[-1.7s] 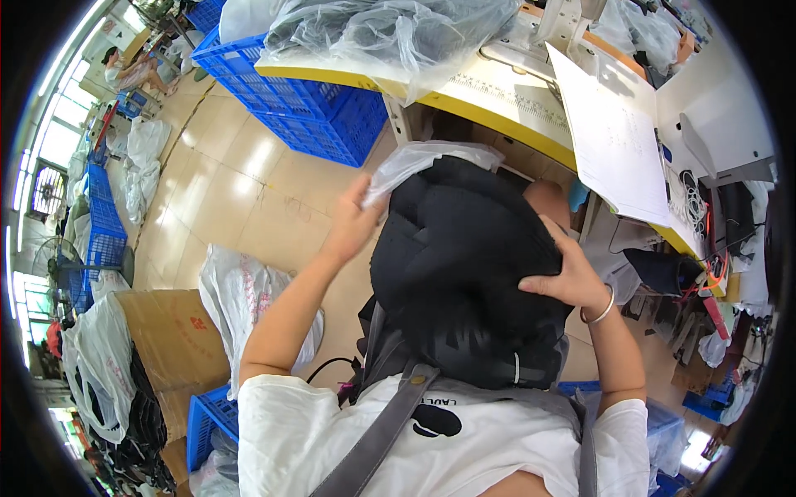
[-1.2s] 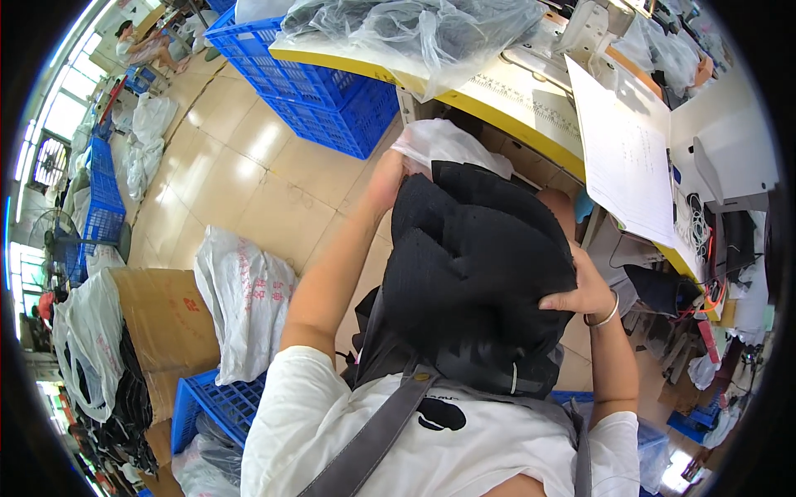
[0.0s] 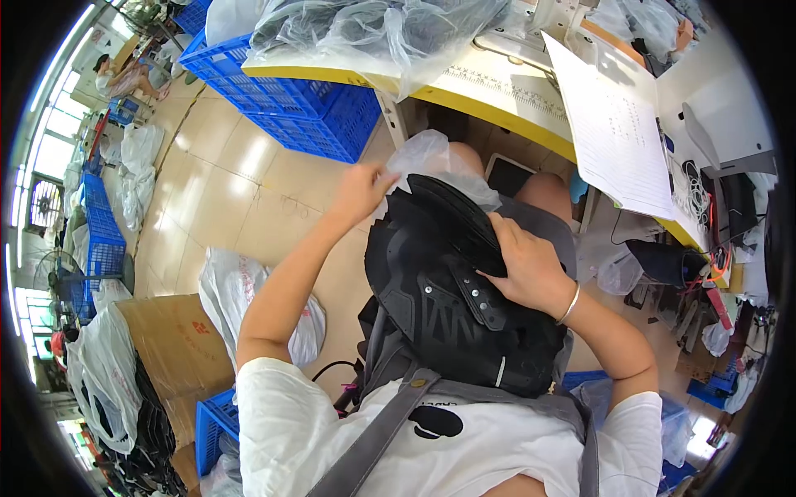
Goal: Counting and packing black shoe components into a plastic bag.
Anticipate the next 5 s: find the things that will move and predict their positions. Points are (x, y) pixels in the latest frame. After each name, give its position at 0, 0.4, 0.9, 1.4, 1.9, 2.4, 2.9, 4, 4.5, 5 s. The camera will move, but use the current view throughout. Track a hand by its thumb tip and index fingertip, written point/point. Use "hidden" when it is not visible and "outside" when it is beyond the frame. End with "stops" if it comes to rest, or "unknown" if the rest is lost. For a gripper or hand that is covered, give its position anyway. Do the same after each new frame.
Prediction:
stack of black shoe uppers: (454, 288) (462, 290) (474, 287) (473, 281) (454, 258) (457, 256) (457, 264) (452, 282) (457, 271) (448, 358)
translucent plastic bag: (429, 164) (418, 163) (395, 173) (413, 170) (407, 167) (423, 176) (436, 189) (434, 217) (452, 223) (491, 298)
left hand: (392, 183)/(386, 181) (421, 207)/(387, 206) (468, 229)/(472, 219) (388, 222)/(389, 212) (378, 214)/(361, 226) (391, 237)/(386, 231) (376, 263)/(375, 242) (373, 330)/(373, 317) (284, 266)/(292, 275) (68, 144)/(104, 151)
right hand: (485, 273)/(493, 216) (489, 265)/(498, 208) (491, 251)/(504, 163) (500, 247)/(507, 198) (489, 217)/(501, 193) (506, 176)/(511, 172) (524, 230)/(525, 222) (525, 307)/(515, 278) (601, 254)/(584, 269) unknown

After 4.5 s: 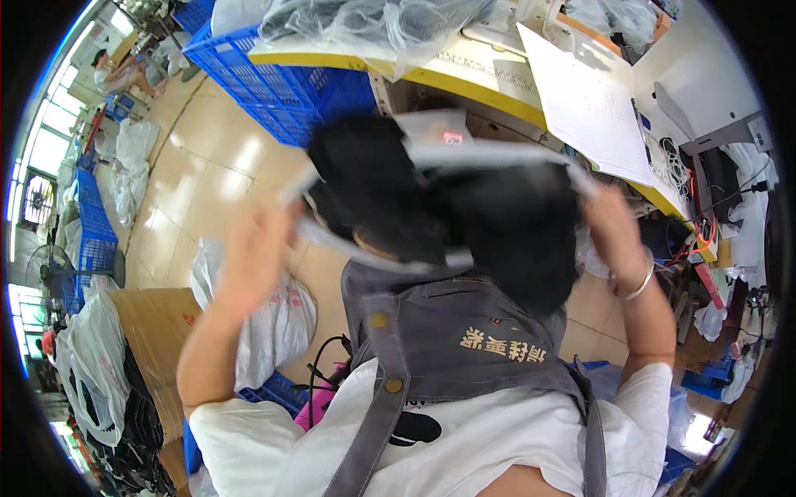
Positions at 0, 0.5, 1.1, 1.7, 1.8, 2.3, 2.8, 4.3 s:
stack of black shoe uppers: (448, 211) (446, 143) (567, 274) (506, 261) (532, 263) (607, 272) (580, 256) (514, 280)
translucent plastic bag: (442, 168) (468, 88) (568, 263) (507, 253) (533, 257) (612, 263) (589, 245) (515, 272)
left hand: (286, 210)/(292, 225) (135, 40)/(158, 62) (268, 22)/(323, 83) (333, 142)/(391, 148) (279, 102)/(353, 133) (566, 144)/(481, 174) (579, 107)/(486, 144) (535, 244)/(546, 225)
right hand: (582, 200)/(568, 220) (762, 184)/(739, 156) (713, 366)/(711, 332) (674, 304)/(654, 246) (686, 332)/(650, 286) (745, 297)/(698, 273) (651, 291)/(671, 242) (540, 237)/(564, 184)

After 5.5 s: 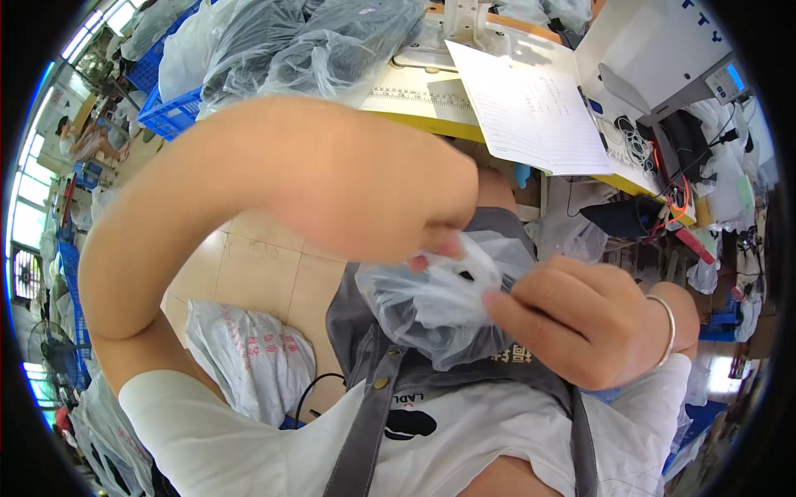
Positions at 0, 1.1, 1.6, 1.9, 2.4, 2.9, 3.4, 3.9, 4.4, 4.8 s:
stack of black shoe uppers: (442, 304) (454, 322) (459, 312) (445, 313) (443, 306) (446, 284) (473, 300) (451, 320) (441, 314) (458, 312)
translucent plastic bag: (442, 298) (454, 316) (456, 306) (441, 307) (440, 300) (446, 278) (470, 296) (448, 314) (439, 308) (455, 307)
left hand: (440, 243)/(413, 240) (408, 299)/(393, 285) (418, 266)/(428, 246) (440, 261)/(441, 282) (431, 246)/(451, 237) (392, 237)/(398, 227) (437, 273)/(434, 264) (434, 245)/(445, 241) (432, 262)/(420, 274) (440, 247)/(446, 265)
right hand: (534, 322)/(523, 296) (460, 256)/(457, 246) (453, 263)/(444, 185) (462, 276)/(414, 205) (468, 274)/(461, 259) (513, 281)/(519, 262) (451, 228)/(442, 213) (459, 290)/(455, 262) (489, 296)/(485, 286) (466, 263)/(457, 256)

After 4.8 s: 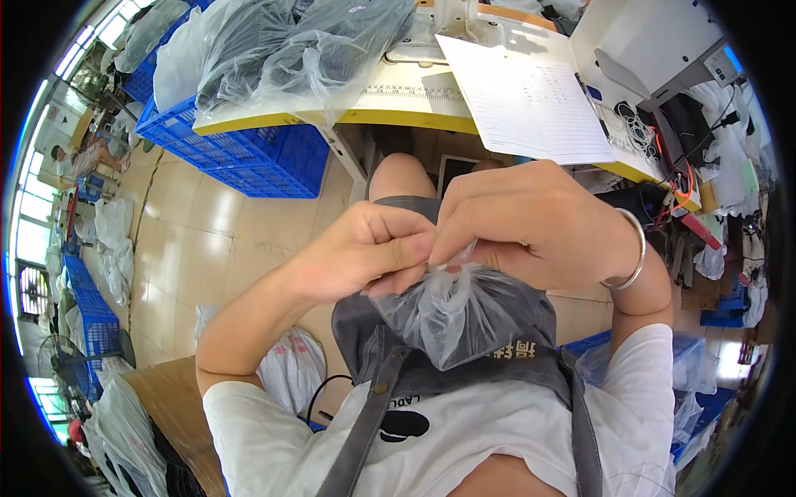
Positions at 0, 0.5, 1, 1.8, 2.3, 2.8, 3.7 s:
stack of black shoe uppers: (458, 311) (464, 301) (466, 305) (469, 310) (447, 323) (437, 315) (389, 328)
translucent plastic bag: (454, 306) (460, 295) (460, 299) (462, 304) (444, 316) (436, 311) (392, 322)
left hand: (437, 245)/(444, 263) (422, 262)/(431, 241) (408, 264)/(434, 236) (421, 245)/(430, 229) (427, 287)/(426, 290) (450, 234)/(467, 239) (259, 325)/(253, 324)
right hand: (464, 261)/(453, 255) (459, 247)/(455, 230) (454, 241)/(451, 240) (467, 264)/(456, 241) (458, 288)/(427, 240) (460, 266)/(454, 237) (430, 340)/(390, 245)

